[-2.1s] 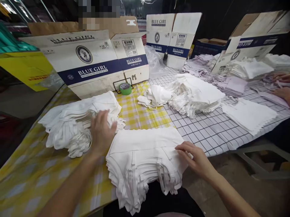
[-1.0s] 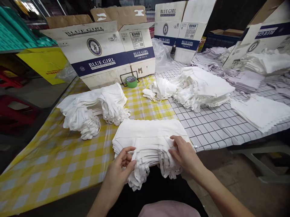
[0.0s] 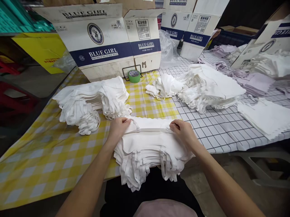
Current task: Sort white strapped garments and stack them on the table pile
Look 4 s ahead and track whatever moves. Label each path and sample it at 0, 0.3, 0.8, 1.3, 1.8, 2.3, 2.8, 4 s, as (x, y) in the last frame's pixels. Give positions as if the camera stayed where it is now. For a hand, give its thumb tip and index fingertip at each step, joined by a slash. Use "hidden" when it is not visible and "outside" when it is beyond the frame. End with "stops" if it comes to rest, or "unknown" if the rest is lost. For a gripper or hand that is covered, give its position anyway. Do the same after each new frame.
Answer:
left hand: (131, 120)/(131, 123) (131, 120)/(131, 122) (129, 127)/(130, 122) (124, 147)/(125, 137) (122, 149)/(122, 139) (122, 151)/(122, 140) (122, 151)/(123, 141) (125, 119)/(124, 117)
right hand: (173, 125)/(171, 128) (172, 125)/(171, 127) (173, 127)/(172, 130) (180, 135)/(179, 130) (195, 140)/(192, 138) (201, 150)/(196, 147) (201, 158)/(196, 158) (179, 119)/(178, 118)

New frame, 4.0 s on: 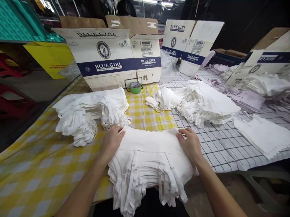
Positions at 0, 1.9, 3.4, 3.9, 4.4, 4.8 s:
white strapped camisole: (150, 148) (150, 170) (137, 173) (77, 127) (94, 100) (98, 101)
left hand: (124, 131)/(123, 129) (94, 196)/(100, 195) unknown
right hand: (179, 134)/(178, 132) (193, 183)/(194, 186) (193, 162)/(191, 164) (113, 110)/(119, 116) (113, 89)/(115, 92) (117, 90)/(118, 92)

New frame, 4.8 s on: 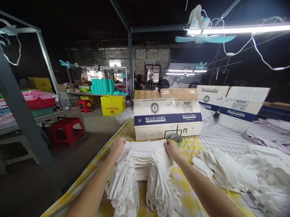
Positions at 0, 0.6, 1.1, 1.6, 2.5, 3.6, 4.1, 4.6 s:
left hand: (123, 141)/(125, 143) (145, 152)/(143, 142) outside outside outside outside unknown
right hand: (167, 142)/(166, 144) (166, 153)/(162, 146) outside outside outside unknown

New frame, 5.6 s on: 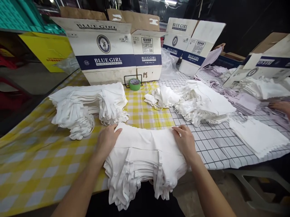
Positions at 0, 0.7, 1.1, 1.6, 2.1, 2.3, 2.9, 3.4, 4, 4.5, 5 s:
white strapped camisole: (145, 145) (145, 143) (147, 125) (144, 161) (145, 166) (145, 167) (142, 167) stops
left hand: (120, 128)/(119, 127) (118, 125)/(118, 122) (107, 106)/(110, 106) (98, 183)/(103, 183) (97, 196)/(101, 198) (96, 199)/(100, 200) (97, 199)/(99, 201) stops
right hand: (176, 130)/(172, 128) (173, 136)/(171, 134) (188, 119)/(188, 119) (193, 173)/(190, 174) (192, 182)/(189, 185) (192, 184)/(189, 187) (158, 170)/(149, 157) (156, 163)/(149, 145) (158, 139)/(155, 132) (150, 151)/(145, 156) (164, 146)/(160, 148)

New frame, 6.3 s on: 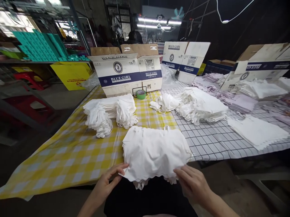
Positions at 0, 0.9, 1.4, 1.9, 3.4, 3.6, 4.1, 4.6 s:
white strapped camisole: (155, 154) hidden hidden (109, 114) (113, 103) (110, 102) stops

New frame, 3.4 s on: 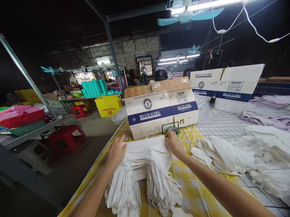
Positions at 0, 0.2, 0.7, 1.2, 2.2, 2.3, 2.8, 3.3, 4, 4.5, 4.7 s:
white strapped camisole: (182, 213) (182, 213) (182, 213) (182, 213) outside outside outside outside outside outside outside
left hand: (124, 144)/(124, 136) (133, 169)/(134, 159) outside outside outside outside outside outside outside outside/(194, 212) outside/(196, 213)
right hand: (167, 139)/(167, 136) (182, 156)/(179, 152) outside unknown

